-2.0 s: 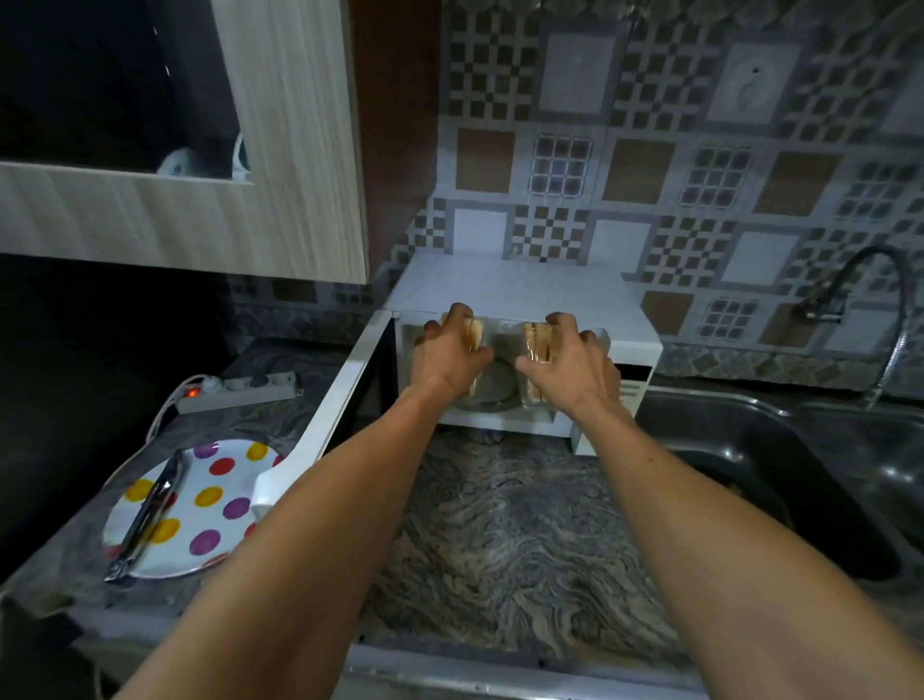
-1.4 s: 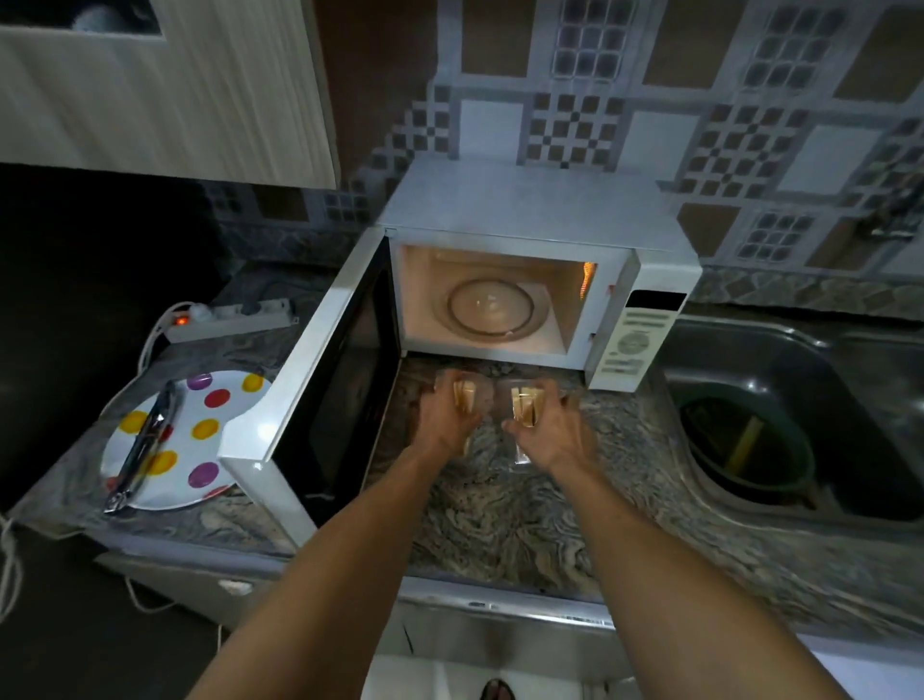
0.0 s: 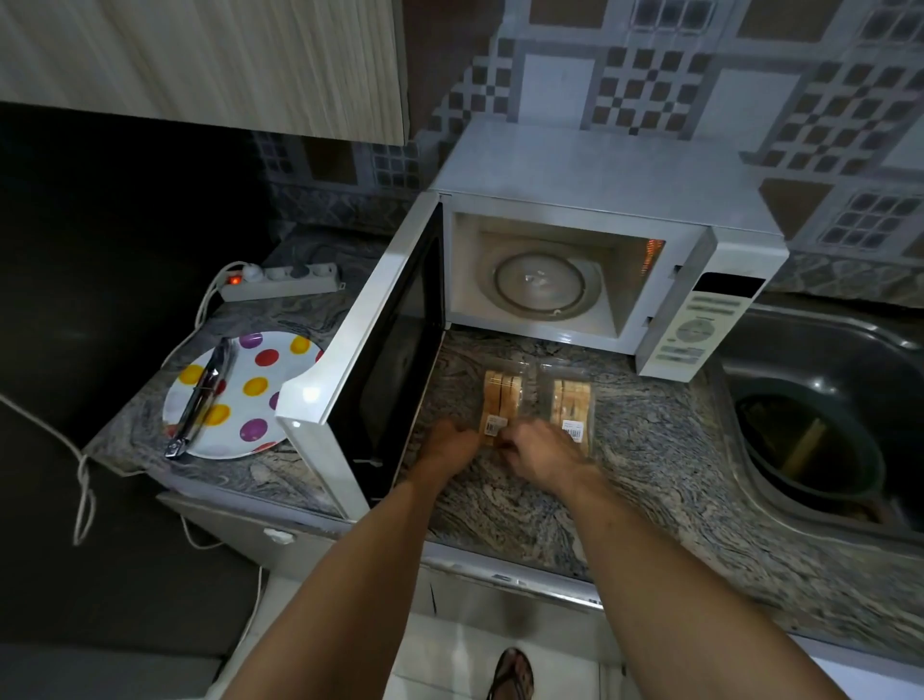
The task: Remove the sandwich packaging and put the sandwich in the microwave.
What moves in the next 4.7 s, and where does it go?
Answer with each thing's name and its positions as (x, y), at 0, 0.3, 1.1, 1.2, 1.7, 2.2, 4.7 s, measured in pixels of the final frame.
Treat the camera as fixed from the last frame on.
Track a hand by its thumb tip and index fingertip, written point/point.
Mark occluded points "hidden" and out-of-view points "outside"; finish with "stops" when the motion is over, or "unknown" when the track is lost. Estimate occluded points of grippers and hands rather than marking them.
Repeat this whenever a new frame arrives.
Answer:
toasted sandwich: (501, 400) (501, 400) (501, 400) (501, 400) (501, 400) (507, 407) (559, 262)
left hand: (480, 434)/(481, 434) (488, 463)/(486, 438) (487, 456)/(485, 453) (488, 434)/(480, 439) (492, 413)/(478, 423) (490, 412)/(477, 421) (474, 400)/(457, 377)
right hand: (509, 453)/(502, 453) (517, 450)/(510, 454) (524, 380)/(521, 388) (526, 345)/(523, 348) (503, 362)/(515, 348) (499, 377)/(512, 386) (543, 268)/(567, 252)

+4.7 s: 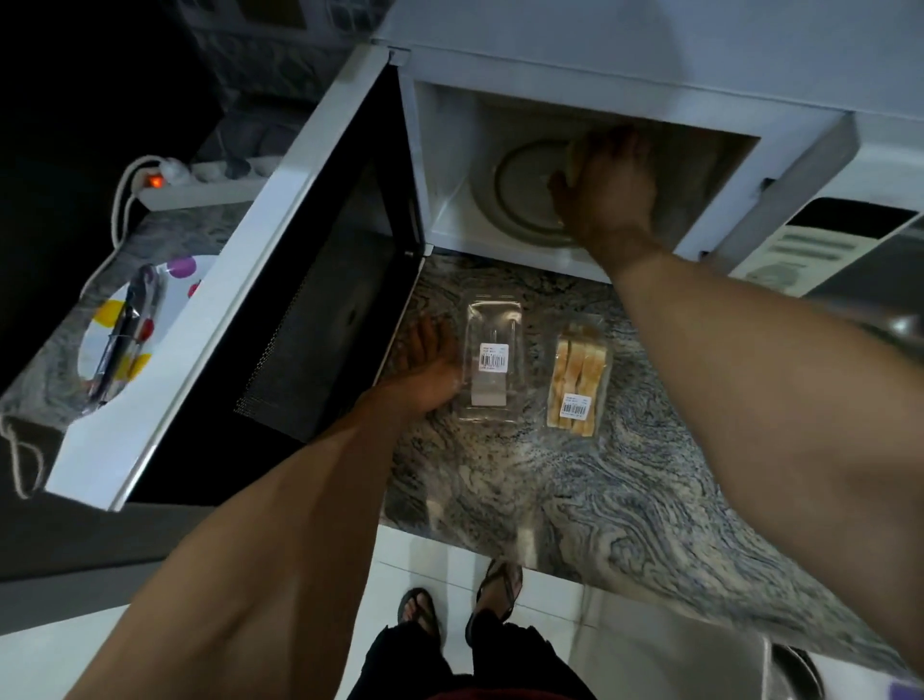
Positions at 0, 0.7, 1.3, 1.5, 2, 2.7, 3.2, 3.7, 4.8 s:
toasted sandwich: (577, 380) (577, 380) (577, 380) (577, 380) (577, 380) (577, 380) (577, 380) (577, 380) (661, 444)
clear plastic sandwich container: (492, 359) (489, 358) (482, 362) (479, 359) (473, 360) (428, 335) stops
clear plastic sandwich container: (577, 378) (577, 378) (577, 378) (577, 378) (568, 377) (559, 408) (555, 400) (558, 381) (552, 384)
left hand: (456, 354)/(438, 320) (457, 397)/(456, 398) (424, 421)/(427, 428) (426, 428)/(423, 421) (444, 383)/(434, 383) (531, 475)/(516, 466) (522, 468)/(513, 463) (522, 420)/(519, 433) (524, 410)/(485, 348)
right hand: (555, 175)/(594, 147) (489, 389)/(512, 322) (471, 425)/(489, 418) (471, 430)/(484, 422) (528, 417)/(531, 422) (546, 459)/(534, 466) (578, 411)/(565, 412) (566, 358)/(582, 308) (643, 387)/(677, 377)

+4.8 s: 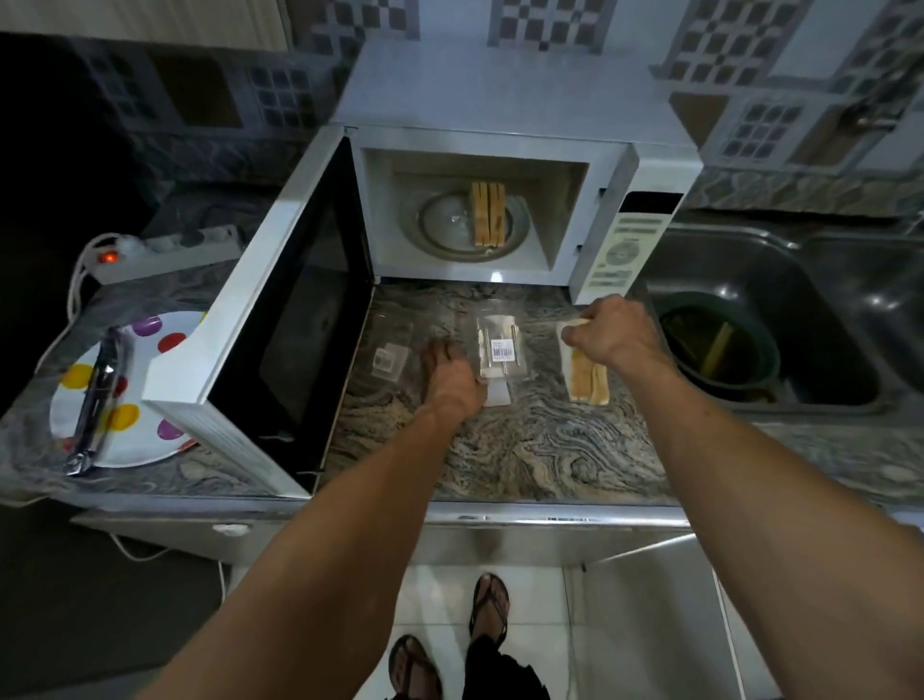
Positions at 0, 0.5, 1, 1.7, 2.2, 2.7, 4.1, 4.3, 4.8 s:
toasted sandwich: (585, 365) (517, 259) hidden hidden hidden (452, 208) stops
clear plastic sandwich container: (391, 351) (391, 351) (391, 351) (391, 351) (391, 351) (391, 351) (391, 351) (395, 339) (402, 317)
clear plastic sandwich container: (500, 354) (500, 354) (500, 354) (500, 354) (500, 354) (500, 354) (484, 363) (482, 366) (492, 355)
right hand: (563, 331)/(584, 323) (497, 226)/(508, 225) unknown

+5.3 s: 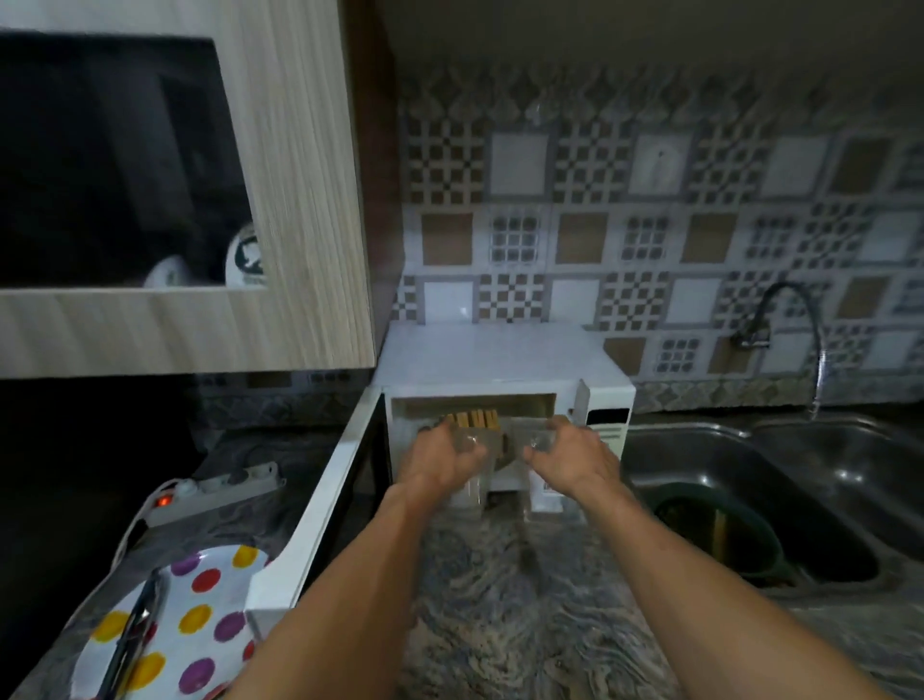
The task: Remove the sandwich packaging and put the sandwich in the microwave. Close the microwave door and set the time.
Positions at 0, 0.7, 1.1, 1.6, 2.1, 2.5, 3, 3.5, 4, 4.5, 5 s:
clear plastic sandwich container: (471, 469) (459, 364) (456, 355) (455, 360) (451, 352) stops
clear plastic sandwich container: (540, 468) (552, 361) (523, 350) (514, 354) stops
white microwave door: (335, 512) (335, 512) (335, 512) (335, 512) (335, 512) (333, 563) (373, 565) (435, 525) (474, 473) (481, 449) (478, 440)
left hand: (485, 445)/(467, 432) (476, 340)/(446, 321) (476, 325)/(445, 311) (478, 324)/(440, 308) (391, 373)/(399, 367) (329, 425)/(360, 417) (355, 477)/(368, 433) (443, 463)/(431, 417) (495, 434)/(480, 392) (533, 451)/(525, 434) (581, 440)/(566, 453)
right hand: (519, 445)/(546, 426) (531, 329)/(565, 320) (499, 322)/(526, 310) (493, 322)/(524, 307) (461, 358)/(468, 363) (355, 488)/(332, 465) (350, 543)/(377, 513) (485, 521)/(501, 456) (560, 450)/(577, 404) (563, 413)/(570, 376) (560, 404)/(562, 366)

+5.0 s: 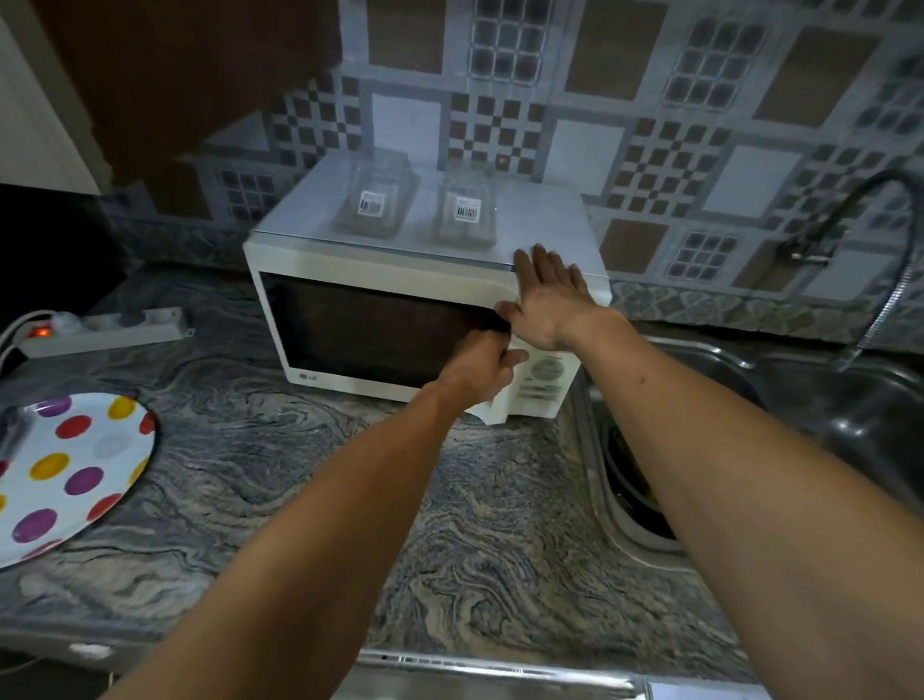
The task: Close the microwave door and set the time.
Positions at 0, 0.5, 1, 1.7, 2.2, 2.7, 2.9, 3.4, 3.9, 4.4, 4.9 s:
left hand: (523, 350)/(502, 361) (512, 353)/(509, 355) (525, 345)/(510, 353) (524, 345)/(502, 342) (481, 432)/(453, 409) (405, 482)/(387, 446) stops
right hand: (502, 300)/(522, 247) (505, 291)/(521, 245) (560, 303)/(602, 248) (544, 369)/(559, 380) (513, 447)/(539, 427) (495, 496)/(515, 463) stops

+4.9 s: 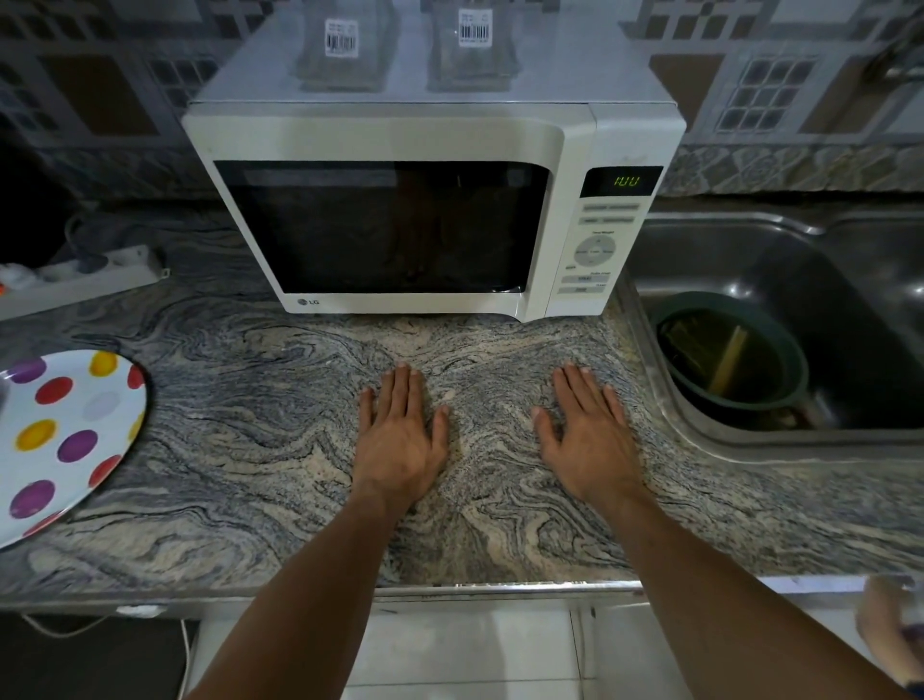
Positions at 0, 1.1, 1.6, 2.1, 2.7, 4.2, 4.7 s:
left hand: (444, 406)/(411, 366) (444, 406)/(411, 366) (443, 406)/(412, 367) (445, 406)/(414, 367) (441, 382)/(436, 381) (584, 215)/(552, 230) (579, 213)/(545, 225)
right hand: (539, 405)/(562, 366) (540, 406)/(561, 367) (540, 406)/(561, 367) (542, 407)/(562, 366) (579, 365)/(595, 389) (625, 153)/(663, 51) (550, 152)/(565, 74)

